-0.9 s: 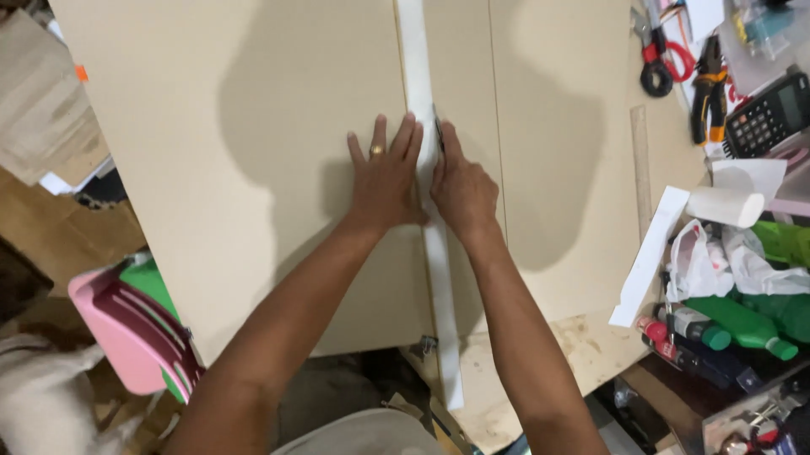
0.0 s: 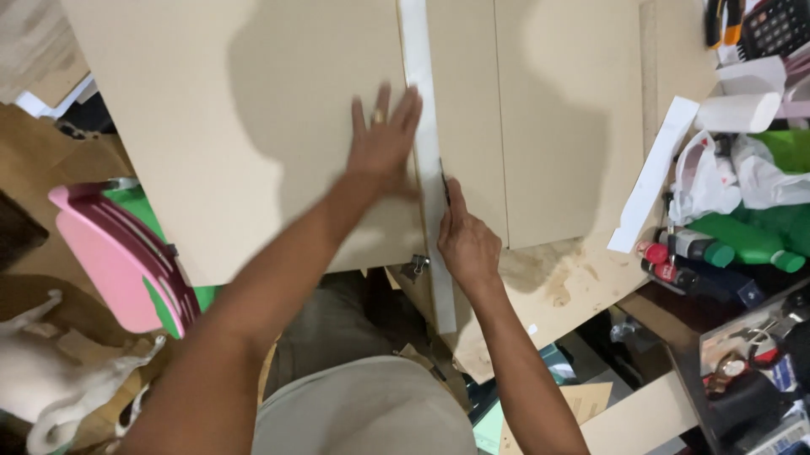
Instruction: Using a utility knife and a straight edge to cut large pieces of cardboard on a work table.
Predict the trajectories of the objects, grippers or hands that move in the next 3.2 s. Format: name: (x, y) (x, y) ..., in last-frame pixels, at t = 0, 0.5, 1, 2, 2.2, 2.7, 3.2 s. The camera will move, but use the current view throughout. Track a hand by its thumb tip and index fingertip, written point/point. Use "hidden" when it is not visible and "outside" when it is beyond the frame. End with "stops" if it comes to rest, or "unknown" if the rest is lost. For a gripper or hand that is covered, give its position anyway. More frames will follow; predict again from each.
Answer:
black utility knife: (445, 188) (449, 232) (453, 284) (471, 294) (465, 221) outside outside
left hand: (419, 192)/(417, 93) (428, 225)/(419, 128) (426, 229)/(417, 130) (421, 212)/(414, 116) (415, 128)/(400, 32) outside outside
right hand: (448, 214)/(452, 180) (451, 256)/(455, 221) (457, 309)/(461, 278) (466, 314)/(478, 286) (461, 244)/(476, 218) outside outside

